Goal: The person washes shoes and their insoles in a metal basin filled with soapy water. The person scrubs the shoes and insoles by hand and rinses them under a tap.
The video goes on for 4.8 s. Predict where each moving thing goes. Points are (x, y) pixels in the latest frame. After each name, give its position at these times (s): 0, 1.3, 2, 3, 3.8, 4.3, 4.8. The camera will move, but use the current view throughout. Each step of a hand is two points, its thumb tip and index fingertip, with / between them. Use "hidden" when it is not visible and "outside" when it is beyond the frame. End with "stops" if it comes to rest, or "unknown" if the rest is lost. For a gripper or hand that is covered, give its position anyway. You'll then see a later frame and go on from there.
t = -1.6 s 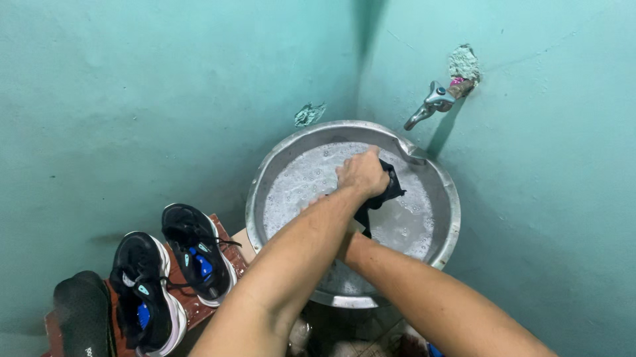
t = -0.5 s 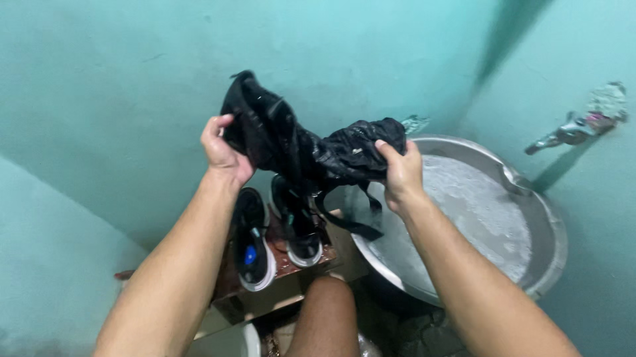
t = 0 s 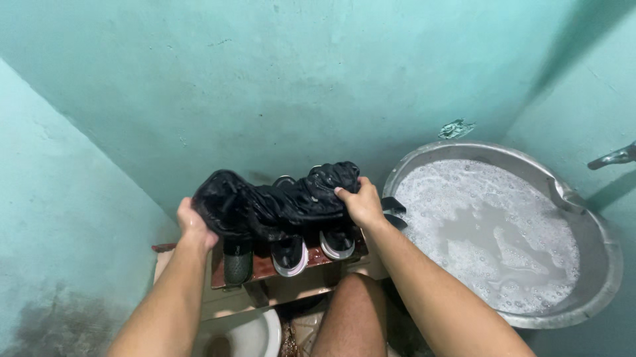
round metal basin: (499, 234) (499, 234) (499, 234) (495, 234) (507, 216) (514, 217) (516, 217)
left hand: (195, 196)/(212, 189) (367, 228)/(369, 201) (405, 225)/(399, 202) (393, 209)/(376, 183) (381, 194)/(373, 190) (385, 172)/(377, 171) (397, 156)/(392, 159)
right hand: (338, 187)/(355, 177) (438, 247)/(448, 224) (448, 235)/(443, 236) (592, 279)/(590, 284) (633, 229)/outside outside outside

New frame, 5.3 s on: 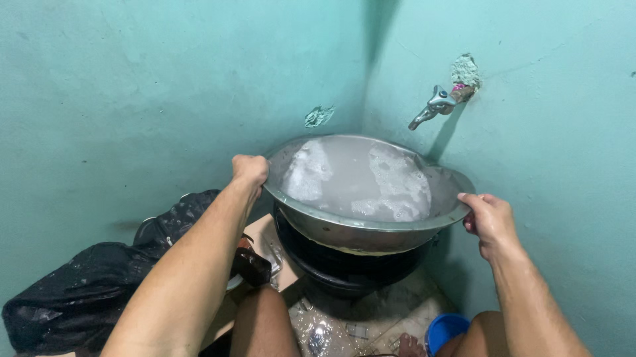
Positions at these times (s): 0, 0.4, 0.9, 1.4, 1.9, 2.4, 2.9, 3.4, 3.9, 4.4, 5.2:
round metal basin: (366, 192) (367, 190) (372, 185) (371, 183) (369, 187) (359, 185) (356, 187) (368, 185) (381, 188) (357, 165) (313, 147)
left hand: (267, 160)/(267, 164) (278, 140)/(278, 142) (303, 119)/(292, 111) (316, 108)/(309, 98) (304, 115)/(304, 105) (298, 117)/(296, 107) (291, 119)/(290, 111) (332, 96)/(333, 87) (366, 66)/(364, 75) (369, 44)/(364, 41) (358, 17)/(356, 12)
right hand: (462, 195)/(467, 204) (461, 220)/(463, 228) (450, 228)/(455, 227) (401, 238)/(409, 206) (396, 222)/(403, 213) (357, 267)/(352, 266) (390, 199)/(389, 184) (434, 227)/(435, 217) (430, 244)/(428, 234) (393, 241)/(398, 227) (322, 226)/(320, 216)

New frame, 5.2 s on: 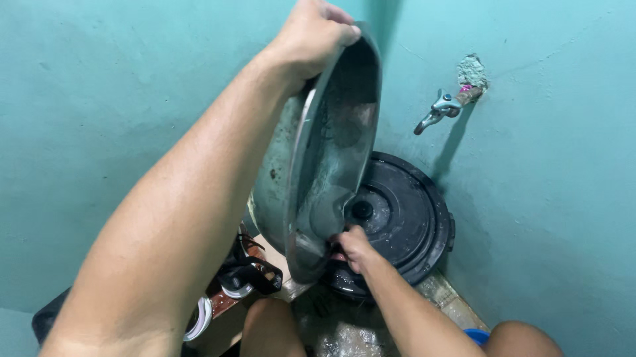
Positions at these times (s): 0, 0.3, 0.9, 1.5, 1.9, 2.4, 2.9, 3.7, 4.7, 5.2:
round metal basin: (318, 159) (321, 159) (345, 166) (331, 148) (321, 132) (314, 128) (341, 169) (366, 215) stops
left hand: (355, 32)/(354, 26) (361, 27)/(359, 23) (261, 100)/(264, 95) (299, 63)/(299, 51) (286, 76)/(291, 55) (256, 75)/(259, 56) (244, 125)/(242, 121) (287, 202)/(267, 197) (364, 182)/(350, 167) (384, 180)/(372, 166)
right hand: (330, 237)/(328, 227) (334, 238)/(333, 231) (428, 211)/(446, 191) (379, 219)/(380, 209) (353, 201)/(356, 194) (363, 198)/(375, 183) (433, 191)/(442, 175) (460, 189)/(462, 185) (435, 111)/(429, 101) (439, 109)/(428, 102)

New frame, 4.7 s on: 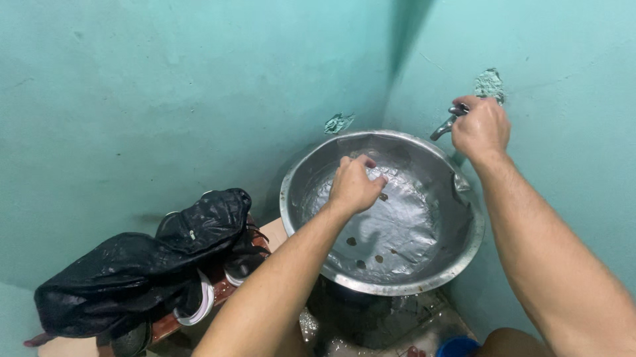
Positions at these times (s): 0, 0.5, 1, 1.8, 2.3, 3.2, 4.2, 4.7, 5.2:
black fabric bag: (144, 268) (144, 268) (144, 268) (144, 268) (144, 268) (144, 268) (144, 268) (166, 259) (149, 251)
left hand: (385, 180)/(372, 164) (405, 180)/(393, 165) (413, 177)/(399, 161) (420, 177)/(406, 162) (416, 178)/(401, 163) (401, 178)/(387, 162) (196, 217)/(178, 205) (92, 265)/(66, 288) (55, 247)/(49, 262)
right hand: (461, 117)/(457, 107) (467, 115)/(456, 107) (463, 112)/(469, 105) (456, 114)/(464, 106) (467, 112)/(458, 103) (454, 105)/(472, 114) (262, 195)/(277, 194) (226, 221)/(230, 217) (220, 197)/(221, 199)

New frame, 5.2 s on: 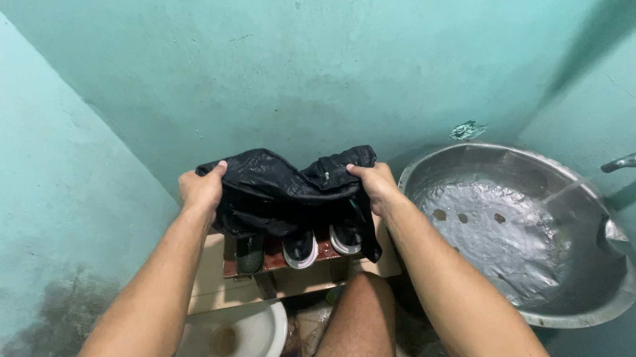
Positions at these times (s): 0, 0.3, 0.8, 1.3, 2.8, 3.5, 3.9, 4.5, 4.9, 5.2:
black fabric bag: (290, 190) (295, 176) (371, 147) (528, 99) (497, 210) (501, 204) (492, 205) stops
black sneaker with white sole: (345, 234) (345, 234) (345, 234) (345, 234) (345, 234) (345, 234) (345, 234) (343, 207) (354, 182) (414, 160)
left hand: (224, 163)/(214, 174) (228, 136)/(223, 148) (306, 85)/(304, 95) (436, 10)/(429, 23) (501, 239)/(501, 201) (486, 227)/(481, 198) (382, 199)/(382, 175) (338, 209)/(335, 187) (340, 181)/(346, 168) (393, 164)/(403, 155)
right hand: (350, 165)/(347, 167) (366, 147)/(364, 150) (454, 120)/(448, 121) outside/(635, 75) (515, 229)/(541, 222) (495, 226)/(521, 208) (408, 207)/(425, 178) (358, 211)/(361, 192) (379, 185)/(376, 165) (448, 170)/(445, 149)

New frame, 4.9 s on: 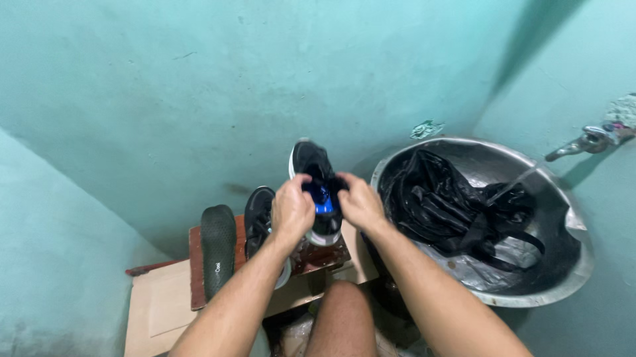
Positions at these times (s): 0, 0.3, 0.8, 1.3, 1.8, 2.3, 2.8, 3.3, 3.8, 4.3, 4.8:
black sneaker with white sole: (318, 192) (371, 164) (481, 196) (490, 212) (482, 209) (490, 210) stops
black sneaker with white sole: (261, 228) (261, 228) (261, 228) (261, 228) (261, 228) (261, 228) (261, 228) (266, 240) (269, 236) (314, 203) (430, 193)
left hand: (304, 193)/(309, 178) (353, 171)/(362, 160) (469, 201)/(476, 177) (482, 221)/(480, 198) (474, 217)/(474, 197) (469, 208)/(467, 197) (348, 204)/(344, 201) (255, 237)/(246, 220) (259, 233)/(251, 224) (318, 217)/(310, 189) (426, 180)/(430, 170)
right hand: (343, 192)/(338, 172) (405, 171)/(401, 151) (516, 209)/(518, 193) (522, 218)/(519, 204) (512, 215)/(509, 203) (511, 205)/(518, 194) (396, 191)/(399, 198) (273, 248)/(281, 233) (286, 237)/(288, 214) (338, 201)/(337, 177) (461, 208)/(460, 178)

